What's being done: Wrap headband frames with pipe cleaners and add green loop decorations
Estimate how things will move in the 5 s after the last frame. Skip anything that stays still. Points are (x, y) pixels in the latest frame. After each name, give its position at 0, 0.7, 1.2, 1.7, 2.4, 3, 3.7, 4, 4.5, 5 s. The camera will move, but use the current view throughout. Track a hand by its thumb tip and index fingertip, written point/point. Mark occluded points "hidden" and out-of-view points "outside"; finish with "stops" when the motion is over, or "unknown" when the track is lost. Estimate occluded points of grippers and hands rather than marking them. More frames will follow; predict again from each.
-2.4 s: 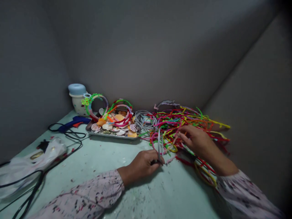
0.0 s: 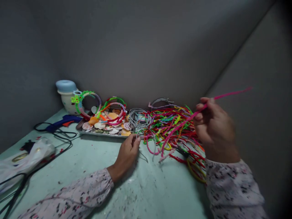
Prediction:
thin metal headband frame: (142, 144) (147, 142) (147, 142) (142, 137) (145, 139) stops
long pink pipe cleaner: (201, 109) (177, 118) (178, 120) (190, 118) (182, 138) (192, 138) (192, 132) (201, 130) (189, 129) (189, 125)
left hand: (140, 139)/(141, 139) (148, 149)/(148, 139) (151, 147)/(151, 150) (146, 142)/(147, 148) (149, 146)/(149, 152) (149, 146)/(148, 153) (147, 145)/(145, 153) (144, 144)/(144, 153) (147, 141)/(147, 149) (146, 145)/(145, 152)
right hand: (209, 99)/(204, 100) (187, 107)/(185, 108) (190, 107)/(188, 108) (145, 136)/(145, 142) (153, 139)/(149, 140) (152, 140)/(148, 144) (153, 139)/(149, 144) (154, 139)/(150, 145) stops

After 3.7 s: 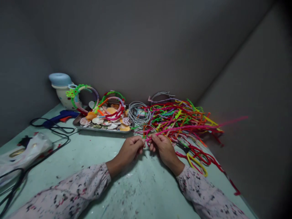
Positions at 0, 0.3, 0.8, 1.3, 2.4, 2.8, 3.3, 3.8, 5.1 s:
long pink pipe cleaner: (194, 127) (204, 125) (190, 124) (191, 119) (181, 114) (171, 117) (176, 112) (171, 116) (169, 117)
left hand: (145, 140)/(144, 148) (143, 139)/(143, 148) (146, 136)/(146, 144) (145, 140)/(144, 148) (147, 141)/(145, 148) (146, 143)/(146, 149) (152, 146)/(150, 145) (146, 143)/(148, 147) (151, 145)/(150, 150)

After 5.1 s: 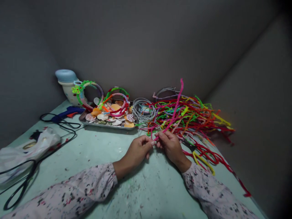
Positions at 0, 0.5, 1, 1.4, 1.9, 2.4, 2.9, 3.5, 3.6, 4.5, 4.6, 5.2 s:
long pink pipe cleaner: (175, 113) (171, 118) (174, 118) (175, 116) (174, 118) (172, 115) (179, 120) (179, 123) (179, 124) (177, 123) (176, 122) (176, 120)
right hand: (159, 132)/(156, 136) (160, 131)/(156, 134) (162, 130)/(158, 133) (162, 130)/(158, 133) (163, 130)/(159, 133) (154, 138)/(154, 142) (154, 137)/(153, 140) (155, 138)/(153, 141) (155, 138)/(153, 141) (155, 137)/(154, 139) stops

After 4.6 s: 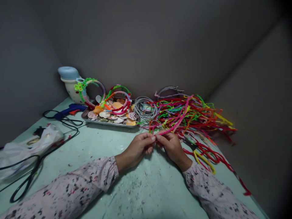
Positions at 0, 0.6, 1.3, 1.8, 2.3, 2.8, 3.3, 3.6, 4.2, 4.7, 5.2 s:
long pink pipe cleaner: (179, 121) (178, 118) (179, 120) (179, 120) (177, 119) (176, 115) (178, 116) (178, 116) (178, 117) (210, 110) (189, 112)
left hand: (157, 138)/(156, 141) (156, 138)/(157, 143) (155, 137)/(155, 142) (155, 139)/(156, 144) (159, 141)/(158, 144) (158, 141)/(154, 140) (159, 145)/(157, 145) (162, 145)/(160, 148) (164, 148)/(161, 148) (166, 155)/(167, 157) (162, 149)/(165, 151)
right hand: (157, 135)/(155, 138) (158, 135)/(156, 136) (159, 136)/(156, 134) (159, 133)/(156, 134) (158, 136)/(157, 138) (157, 136)/(156, 138) (167, 128)/(162, 131) (168, 128)/(163, 131) (169, 127)/(166, 131) (174, 127)/(171, 130) (172, 126)/(168, 129)

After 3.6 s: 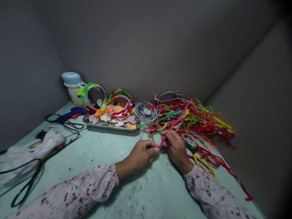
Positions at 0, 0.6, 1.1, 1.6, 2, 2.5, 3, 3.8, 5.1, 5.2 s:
long pink pipe cleaner: (177, 120) (177, 122) (208, 115) (187, 116) (182, 123) (178, 125) (169, 132) (168, 134) (158, 147) (158, 147)
left hand: (162, 149)/(160, 152) (164, 152)/(161, 152) (165, 159)/(167, 161) (162, 153)/(164, 155) (163, 153)/(162, 155) (165, 155)/(167, 155) (164, 153)/(164, 154) (163, 151)/(164, 155) (161, 146)/(161, 151) (162, 147)/(159, 152)
right hand: (168, 132)/(163, 134) (169, 131)/(166, 135) (174, 131)/(170, 134) (171, 130)/(168, 133) (168, 132)/(165, 134) (170, 129)/(167, 133) (166, 133)/(163, 137) (167, 132)/(164, 136) (161, 136)/(156, 140) (163, 135)/(158, 136)

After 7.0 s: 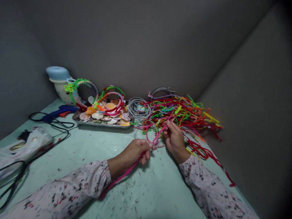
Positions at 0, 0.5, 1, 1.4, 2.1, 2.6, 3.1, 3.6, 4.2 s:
long pink pipe cleaner: (149, 148) (149, 147) (150, 146) (149, 145) (144, 143) (148, 145) (147, 145) (147, 144) (149, 141)
left hand: (154, 144)/(155, 150) (153, 144)/(155, 149) (154, 144)/(156, 150) (153, 143)/(154, 149) (150, 138)/(152, 144) (153, 141)/(151, 146) (153, 142)/(151, 145) (152, 140)/(151, 144) (151, 139)/(151, 142)
right hand: (167, 121)/(167, 124) (171, 120)/(170, 122) (173, 119)/(172, 121) (172, 119)/(170, 122) (161, 124)/(158, 130) (159, 127)/(156, 130) (160, 127)/(157, 130) (154, 133)/(151, 135) (154, 132)/(153, 138)

